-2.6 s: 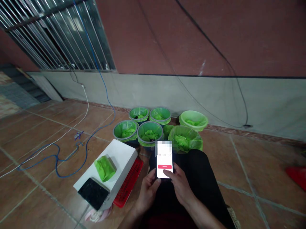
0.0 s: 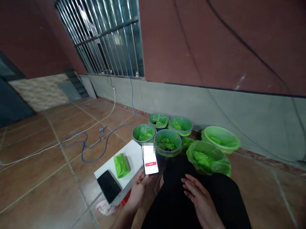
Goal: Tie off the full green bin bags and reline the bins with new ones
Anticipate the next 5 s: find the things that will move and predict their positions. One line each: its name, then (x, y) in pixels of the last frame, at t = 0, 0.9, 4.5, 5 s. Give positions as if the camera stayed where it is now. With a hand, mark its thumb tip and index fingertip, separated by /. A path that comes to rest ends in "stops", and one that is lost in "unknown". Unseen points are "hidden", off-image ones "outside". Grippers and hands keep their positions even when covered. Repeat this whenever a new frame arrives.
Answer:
smartphone with lit white screen: (150, 159) (141, 158) hidden hidden
filled green drawstring bin bag: (208, 160) (208, 160) (215, 143) (215, 146)
left hand: (152, 174)/(153, 166) (145, 169)/(144, 164) (196, 134)/(196, 132) (190, 144)/(191, 145)
right hand: (189, 182)/(187, 176) (180, 179)/(179, 178) (230, 135)/(229, 138) (232, 158)/(231, 161)

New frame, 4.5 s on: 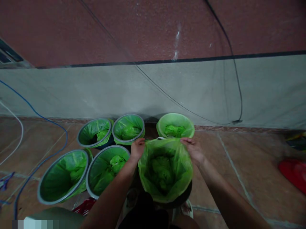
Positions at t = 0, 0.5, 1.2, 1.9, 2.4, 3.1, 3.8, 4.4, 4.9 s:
filled green drawstring bin bag: (165, 169) (166, 172) (169, 177) (168, 172) (168, 177) (170, 190) (169, 199) (170, 209) (169, 198)
left hand: (146, 146)/(145, 141) (140, 169)/(141, 168) (132, 170)/(127, 166) (159, 186)/(163, 188) (160, 181)/(160, 188) (148, 174)/(152, 160) (158, 158)/(162, 161) (158, 153)/(161, 156) (169, 165)/(168, 166)
right hand: (181, 139)/(182, 141) (191, 176)/(190, 176) (191, 163)/(190, 154) (170, 143)/(170, 145) (172, 161)/(170, 157) (171, 160)/(170, 152) (187, 141)/(187, 138) (182, 160)/(179, 149) (164, 165)/(160, 157)

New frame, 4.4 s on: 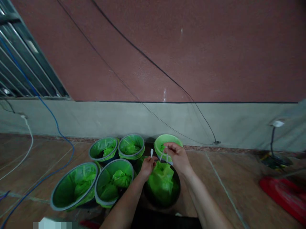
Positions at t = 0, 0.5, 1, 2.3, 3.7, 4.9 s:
left hand: (156, 156)/(158, 160) (163, 167)/(163, 169) (165, 161)/(166, 163) (157, 162)/(161, 161) (162, 164)/(161, 163) (155, 159)/(157, 159)
right hand: (165, 148)/(165, 146) (158, 155)/(157, 152) (156, 152)/(154, 145) (159, 156)/(158, 160) stops

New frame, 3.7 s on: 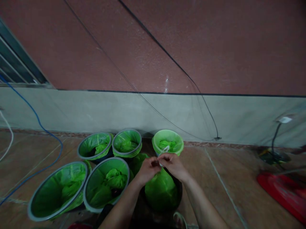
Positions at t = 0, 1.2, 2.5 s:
left hand: (162, 167)/(162, 166) (154, 161)/(157, 161) (151, 161)/(153, 163)
right hand: (158, 161)/(157, 162) (160, 160)/(157, 162) (165, 158)/(163, 162)

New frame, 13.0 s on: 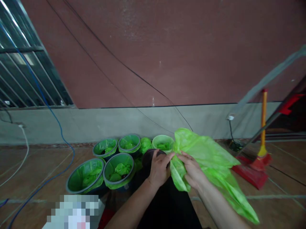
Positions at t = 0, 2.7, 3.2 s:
empty green bin bag: (208, 165) (181, 183) (172, 195)
left hand: (172, 162)/(175, 155) (140, 157)/(149, 162) (140, 180)/(137, 168)

